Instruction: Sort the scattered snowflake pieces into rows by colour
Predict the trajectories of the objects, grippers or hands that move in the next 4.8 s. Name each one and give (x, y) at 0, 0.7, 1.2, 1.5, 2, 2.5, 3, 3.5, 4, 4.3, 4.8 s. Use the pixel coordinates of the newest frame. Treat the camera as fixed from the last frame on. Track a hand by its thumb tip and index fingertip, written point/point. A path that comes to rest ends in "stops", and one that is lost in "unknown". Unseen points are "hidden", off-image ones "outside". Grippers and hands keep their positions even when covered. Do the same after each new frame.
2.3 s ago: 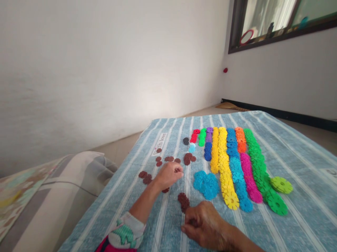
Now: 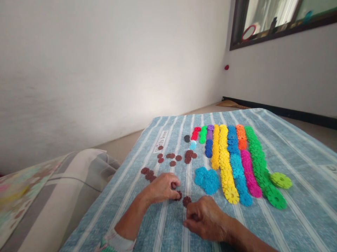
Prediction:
brown snowflake piece: (179, 195) (185, 172) (187, 161) (187, 161) (187, 161) (187, 161) hidden hidden hidden hidden hidden
brown snowflake piece: (187, 202) (187, 202) (187, 202) (187, 202) (187, 202) (183, 170) (185, 162) stops
left hand: (177, 198)/(176, 194) (184, 171)/(184, 173) (183, 158)/(186, 159) (187, 192)/(186, 190) (186, 209)/(185, 207) (183, 168)/(183, 170) (175, 157)/(178, 156) (178, 159)/(178, 157) (176, 161)/(177, 159) (177, 161)/(176, 162) (182, 162)/(185, 162)

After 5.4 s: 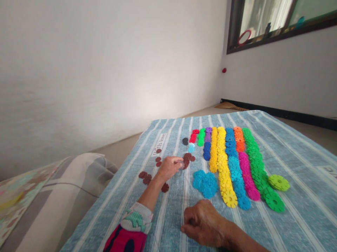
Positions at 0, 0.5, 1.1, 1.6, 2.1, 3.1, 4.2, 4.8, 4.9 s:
brown snowflake piece: (170, 159) (170, 159) (170, 159) (170, 160) (171, 161) (181, 156) stops
left hand: (180, 165)/(184, 160) (169, 164)/(172, 163) (166, 164)/(169, 161) (172, 162)/(172, 161) (173, 163)/(174, 164) (182, 158)/(184, 154) (167, 166)/(169, 168) (170, 168)/(172, 169) (172, 166)/(174, 166)

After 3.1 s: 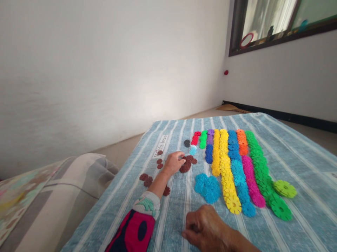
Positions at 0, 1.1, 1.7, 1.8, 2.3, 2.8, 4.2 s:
brown snowflake piece: (172, 173) (172, 173) (172, 172) (175, 169) (183, 161) stops
left hand: (184, 160)/(186, 156) (168, 168)/(170, 170) (172, 171)/(173, 171) (174, 168)/(175, 168) (181, 160)/(183, 160) (180, 160)/(183, 158) (165, 191)/(167, 190)

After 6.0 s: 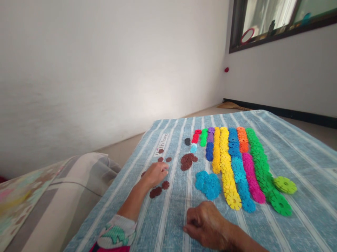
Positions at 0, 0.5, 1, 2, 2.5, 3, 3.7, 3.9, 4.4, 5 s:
brown snowflake piece: (165, 185) (166, 185) (167, 182) (181, 163) (181, 164) (181, 164) hidden hidden hidden hidden
left hand: (166, 172)/(167, 175) (165, 188)/(166, 187) (168, 180)/(167, 181) (178, 162)/(181, 162) (169, 166)/(172, 169) (176, 167)/(178, 166) (178, 166)/(179, 166) (173, 167)/(175, 170) (158, 195)/(159, 192) (158, 197)/(159, 195)

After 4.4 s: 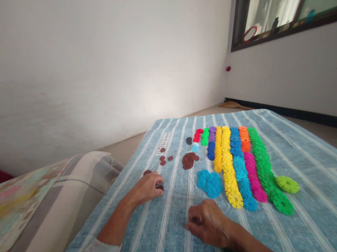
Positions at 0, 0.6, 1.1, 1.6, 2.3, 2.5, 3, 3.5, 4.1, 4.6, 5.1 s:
brown snowflake piece: (160, 186) (160, 188) (160, 187) (164, 173) (184, 157) (184, 158) (182, 161) stops
brown snowflake piece: (156, 192) (156, 192) (156, 192) (156, 192) (156, 192) (156, 192) (156, 192) (155, 196) (153, 200) (154, 197) (173, 169)
left hand: (160, 193)/(161, 190) (160, 195)/(161, 193) (163, 192)/(162, 192) (166, 177)/(166, 176) (185, 160)/(184, 157) (185, 160)/(183, 158) (174, 162)/(173, 164) (157, 194)/(158, 192) (155, 198)/(156, 195) (152, 203)/(152, 200) (173, 168)/(172, 170)

